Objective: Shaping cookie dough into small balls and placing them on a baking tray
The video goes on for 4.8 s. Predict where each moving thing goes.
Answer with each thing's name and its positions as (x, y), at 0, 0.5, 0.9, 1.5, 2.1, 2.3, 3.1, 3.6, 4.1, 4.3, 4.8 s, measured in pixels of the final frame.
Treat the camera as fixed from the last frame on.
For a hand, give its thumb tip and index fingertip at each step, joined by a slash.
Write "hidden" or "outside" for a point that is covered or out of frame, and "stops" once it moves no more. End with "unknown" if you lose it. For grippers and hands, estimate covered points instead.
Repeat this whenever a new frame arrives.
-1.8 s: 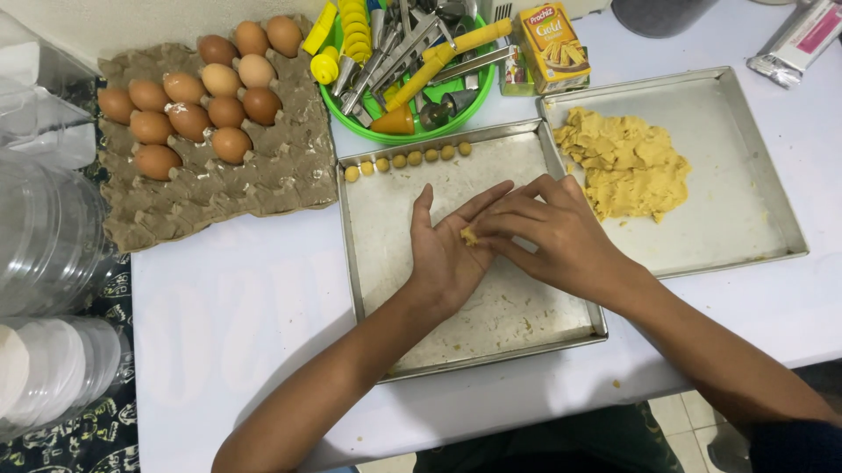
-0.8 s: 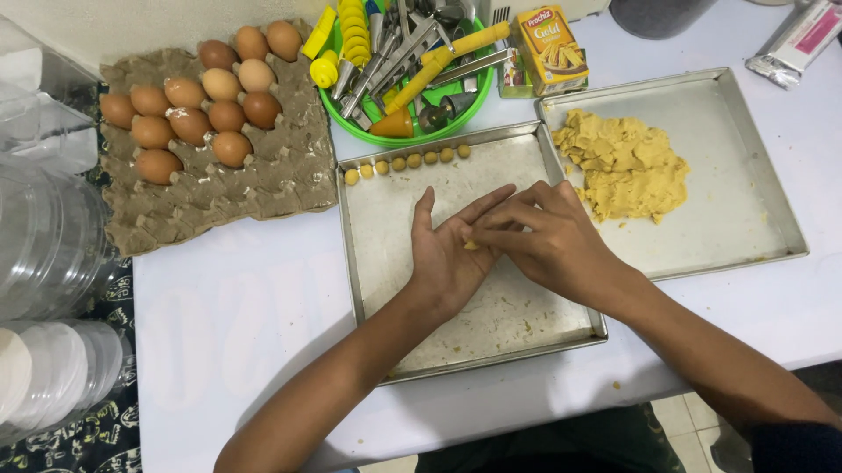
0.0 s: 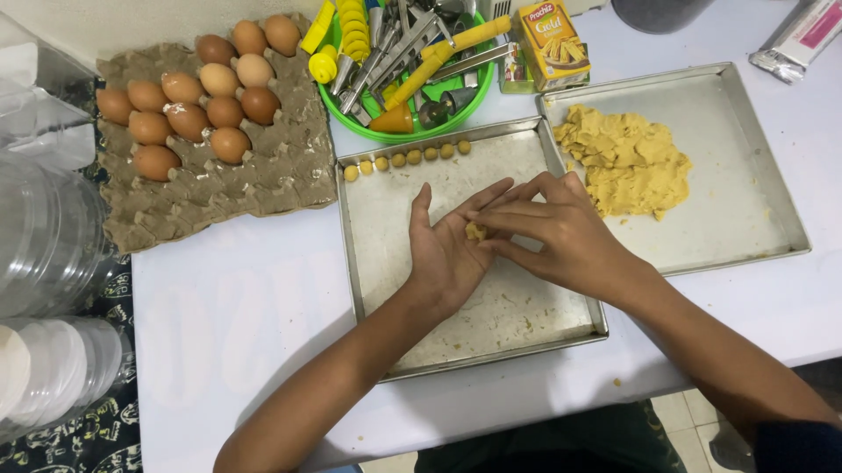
small yellow dough ball: (475, 231) (473, 239) (477, 244) (470, 249) (475, 245) (475, 243) (474, 233) (486, 212) (477, 220) (474, 222) (469, 238)
left hand: (423, 184)/(512, 180) (425, 184)/(515, 183) (422, 185)/(514, 184) (424, 186)/(513, 185) (416, 184)/(508, 176) (426, 179)/(520, 181) (404, 186)/(500, 175) (406, 190)/(504, 177) (397, 188)/(498, 175) (400, 188)/(497, 176) (394, 185)/(494, 171)
right hand: (488, 240)/(478, 223) (486, 238)/(476, 238) (483, 240)/(471, 230) (476, 251)/(466, 234) (487, 268)/(487, 252) (463, 311)/(449, 264) (493, 302)/(472, 247) (502, 264)/(476, 195) (504, 324)/(458, 261) (495, 278)/(465, 207) (480, 319)/(456, 257)

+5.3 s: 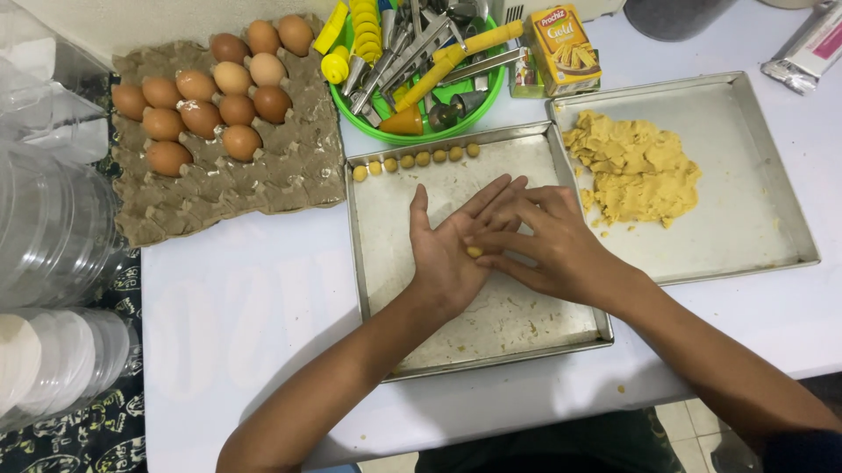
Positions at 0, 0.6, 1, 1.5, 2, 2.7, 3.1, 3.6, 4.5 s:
small yellow dough ball: (474, 250) (511, 153) (488, 146) stops
right hand: (481, 258)/(479, 242) (512, 165)/(513, 143) (493, 148)/(492, 138) (489, 150)/(492, 140) (554, 136)/(542, 115) (584, 149)/(587, 117) (592, 147)/(600, 128) (600, 141)/(609, 128) (536, 179)/(531, 154)

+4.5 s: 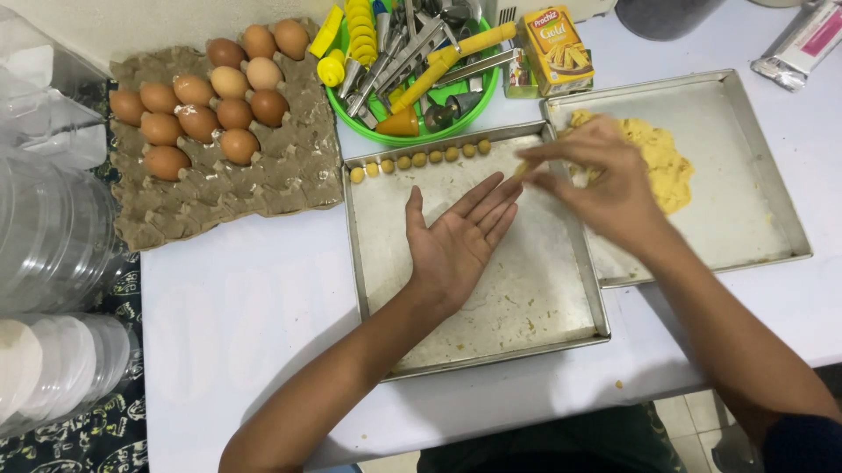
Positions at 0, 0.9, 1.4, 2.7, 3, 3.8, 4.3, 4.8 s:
small yellow dough ball: (522, 169) (463, 225) hidden hidden hidden (460, 239) (462, 233) (464, 229)
left hand: (418, 184)/(501, 175) (409, 187)/(495, 177) (398, 182)/(492, 165) stops
right hand: (529, 178)/(524, 154) (488, 217)/(480, 214) (477, 246)/(466, 226) (464, 288)/(450, 238) (473, 311)/(445, 255) (483, 287)/(459, 227) (502, 274)/(474, 222) (491, 314)/(461, 260)

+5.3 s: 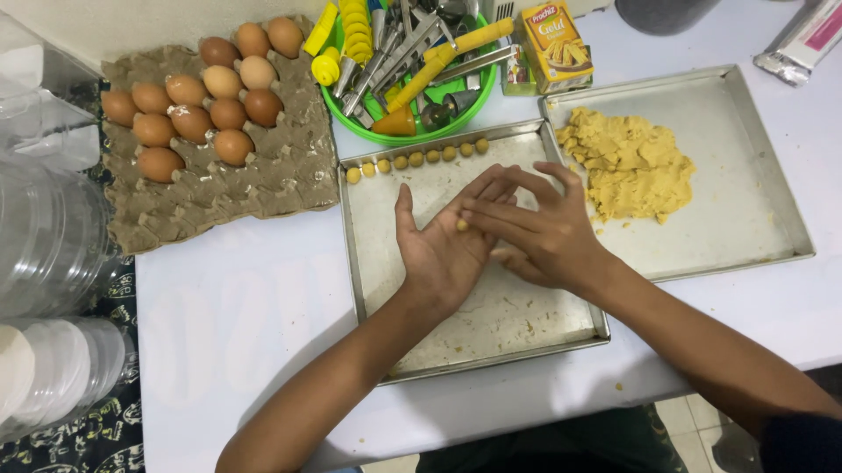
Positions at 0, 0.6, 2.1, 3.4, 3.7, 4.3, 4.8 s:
small yellow dough ball: (462, 225) hidden hidden (493, 138) stops
left hand: (395, 188)/(494, 169) (395, 187)/(496, 166) (375, 187)/(447, 160) (389, 184)/(456, 165) stops
right hand: (490, 260)/(468, 215) (478, 278)/(456, 244) (507, 143)/(503, 142) (583, 127)/(558, 111) (625, 119)/(634, 98) (577, 130)/(586, 121) (597, 115)/(605, 104)

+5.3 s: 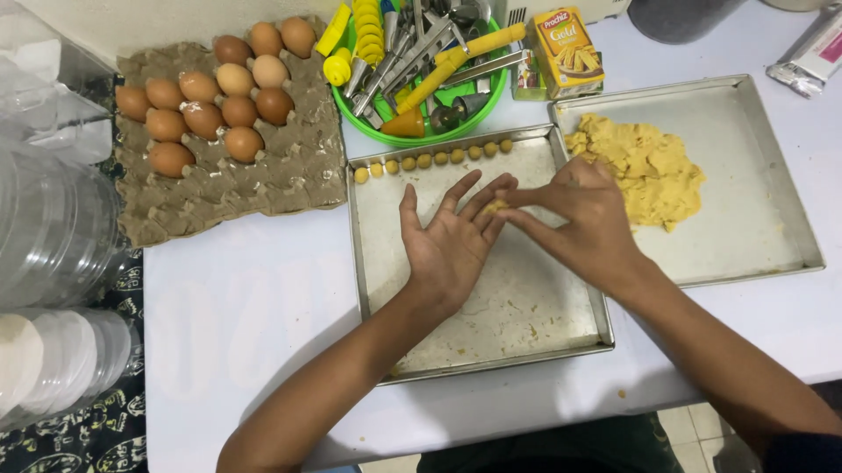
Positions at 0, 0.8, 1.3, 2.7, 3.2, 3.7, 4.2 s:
small yellow dough ball: (496, 208) (461, 241) hidden hidden hidden hidden (473, 245)
left hand: (406, 185)/(477, 172) (419, 188)/(490, 171) (419, 190)/(498, 173) (407, 194)/(500, 177) (409, 189)/(505, 172) stops
right hand: (508, 210)/(512, 197) (488, 237)/(471, 221) (468, 275)/(454, 254) (484, 316)/(456, 242) (516, 298)/(487, 245) (495, 295)/(464, 215) (523, 336)/(469, 267)

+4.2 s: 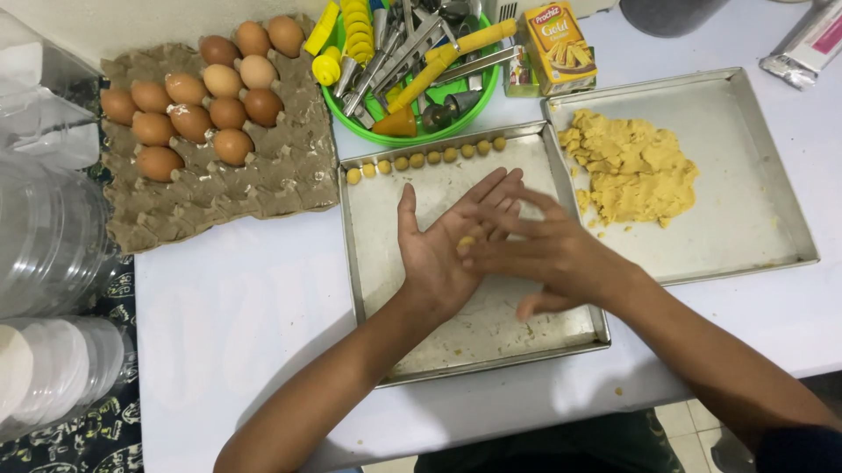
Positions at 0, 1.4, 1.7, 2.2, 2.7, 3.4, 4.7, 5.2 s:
small yellow dough ball: (466, 243) hidden (462, 250) (519, 159) (514, 136) stops
right hand: (517, 335)/(462, 265) (529, 346)/(449, 268) (476, 259)/(471, 226) (518, 172)/(520, 148) (523, 155)/(515, 139) (540, 155)/(522, 138) (567, 153)/(563, 127) (568, 146)/(574, 128)

